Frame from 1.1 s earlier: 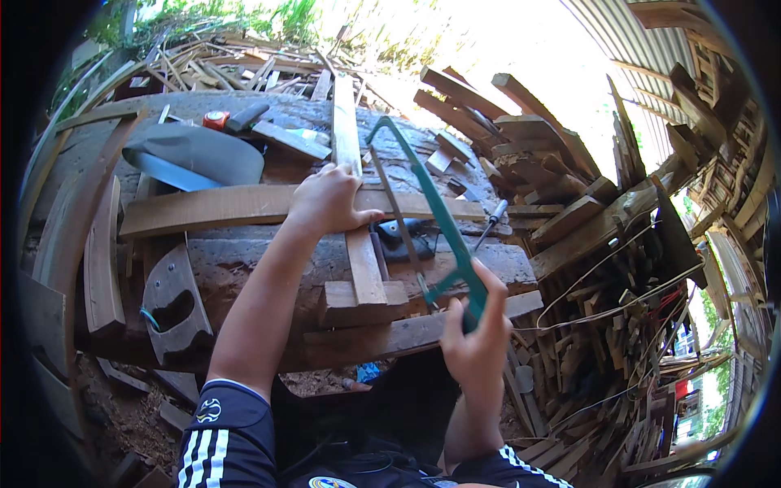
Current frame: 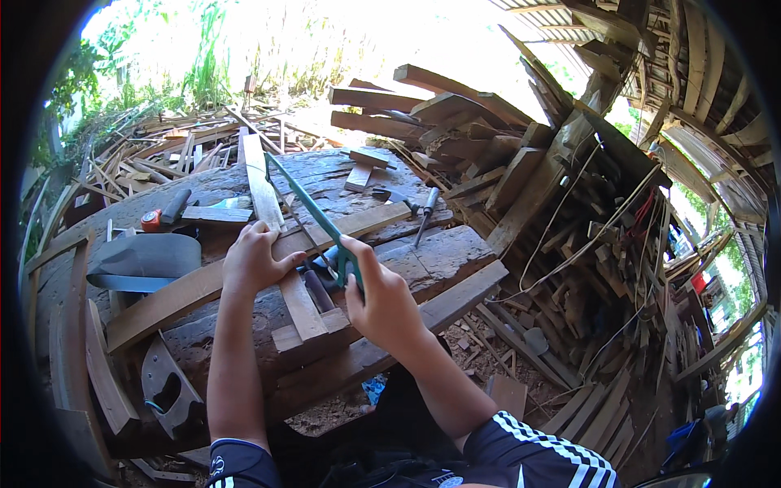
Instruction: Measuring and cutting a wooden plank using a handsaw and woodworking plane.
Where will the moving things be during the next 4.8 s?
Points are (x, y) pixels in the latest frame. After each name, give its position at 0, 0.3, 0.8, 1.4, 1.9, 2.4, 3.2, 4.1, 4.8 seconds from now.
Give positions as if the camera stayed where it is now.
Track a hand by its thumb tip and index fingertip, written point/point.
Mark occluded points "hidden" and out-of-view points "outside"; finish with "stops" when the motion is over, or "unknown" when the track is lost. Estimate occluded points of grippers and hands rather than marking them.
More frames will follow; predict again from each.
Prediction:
green hacksaw: (320, 222) (339, 238) (346, 248) (364, 248) (331, 241) (322, 221) (378, 263) (326, 214) (353, 257)
right hand: (355, 284)/(351, 244) (377, 306)/(380, 261) (395, 330)/(395, 286) (413, 319)/(418, 279) (374, 299)/(375, 259) (348, 280)/(352, 241) (398, 325)/(410, 286) (332, 252)/(342, 245) (374, 307)/(374, 324)

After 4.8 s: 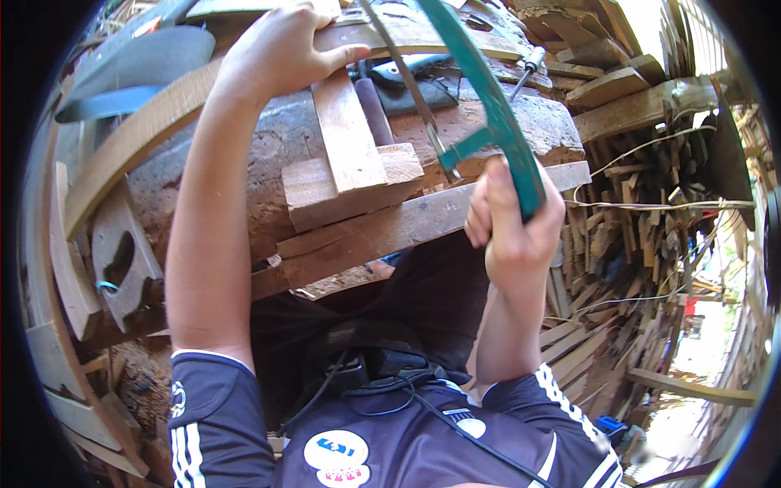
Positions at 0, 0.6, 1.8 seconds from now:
green hacksaw: (473, 73) (479, 43) (478, 143)
long curved wooden plank: (336, 37) (355, 49) (354, 161)
left hand: (363, 56)/(327, 25) (385, 68)/(340, 46) (356, 215)/(331, 115)
right hand: (482, 161)/(468, 185) (478, 83)/(464, 127) (468, 287)/(473, 280)

